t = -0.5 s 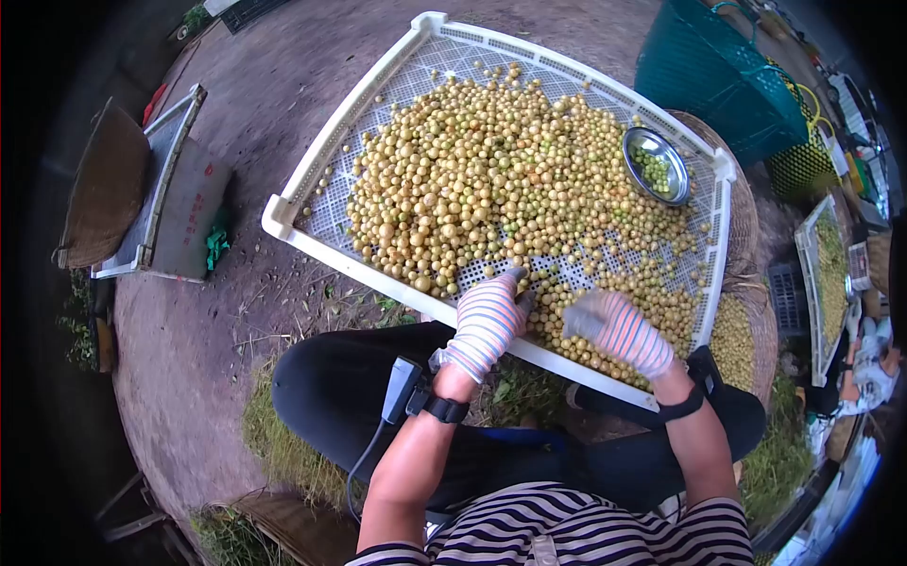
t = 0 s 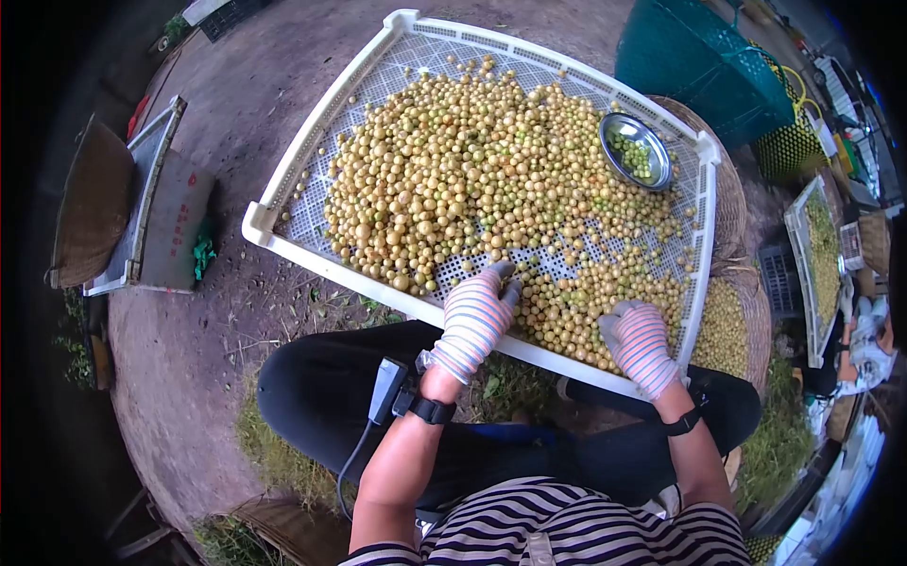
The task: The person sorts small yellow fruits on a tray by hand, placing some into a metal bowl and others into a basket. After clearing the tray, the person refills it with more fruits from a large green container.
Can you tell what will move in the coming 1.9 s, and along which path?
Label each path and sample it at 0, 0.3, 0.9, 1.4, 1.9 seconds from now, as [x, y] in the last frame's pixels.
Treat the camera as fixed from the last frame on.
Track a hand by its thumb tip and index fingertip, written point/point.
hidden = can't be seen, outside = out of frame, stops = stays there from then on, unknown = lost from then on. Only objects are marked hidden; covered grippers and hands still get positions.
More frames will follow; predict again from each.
handful of small yellow fruits: [531, 297] [531, 297] [531, 297] [531, 297] [511, 280]
left hand: [517, 286]/[506, 268] [516, 285]/[507, 271] [503, 283]/[490, 264] [502, 267]/[503, 267] [492, 269]/[510, 279]
right hand: [608, 333]/[610, 329] [618, 336]/[624, 337] [563, 402]/[540, 373] [532, 262]/[532, 254] [510, 249]/[519, 243]

